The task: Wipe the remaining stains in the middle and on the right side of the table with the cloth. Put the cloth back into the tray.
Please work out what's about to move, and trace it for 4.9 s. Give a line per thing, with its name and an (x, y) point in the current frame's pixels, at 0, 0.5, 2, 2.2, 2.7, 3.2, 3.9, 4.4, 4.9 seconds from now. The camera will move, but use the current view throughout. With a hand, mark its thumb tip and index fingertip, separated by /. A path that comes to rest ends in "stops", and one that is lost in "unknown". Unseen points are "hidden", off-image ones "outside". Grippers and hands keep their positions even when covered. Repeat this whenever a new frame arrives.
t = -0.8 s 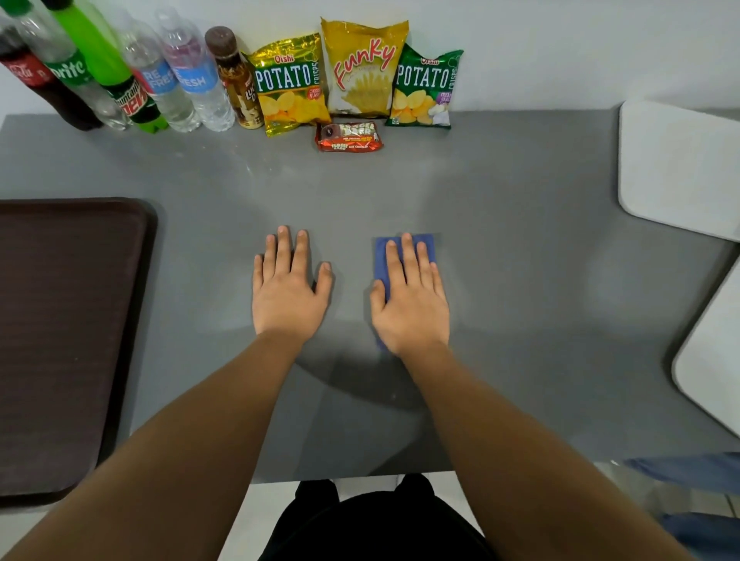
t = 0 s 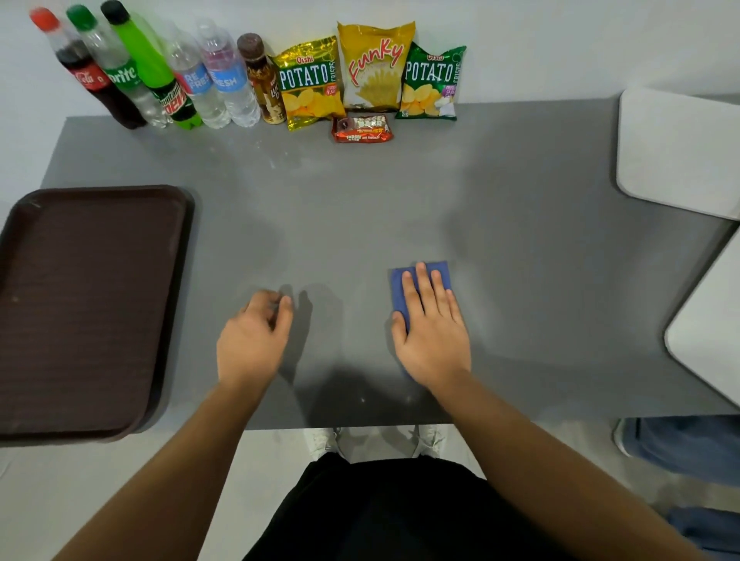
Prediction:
blue cloth: (424, 315) (425, 343) (284, 299) (314, 322) (234, 335) (263, 347) (220, 362) (199, 370) (104, 357)
left hand: (283, 300)/(279, 307) (259, 326)/(260, 348) (155, 323)/(137, 355) (150, 323)/(133, 356) (139, 325)/(121, 356) (125, 328)/(113, 359) (120, 338)/(113, 368) (113, 357)/(111, 383) (109, 387)/(119, 358)
right hand: (403, 314)/(415, 277) (404, 345)/(412, 303) (264, 296)/(277, 261) (292, 314)/(313, 279) (209, 331)/(229, 293) (240, 339)/(264, 303) (210, 325)/(216, 299) (190, 325)/(202, 319) (64, 343)/(73, 335)

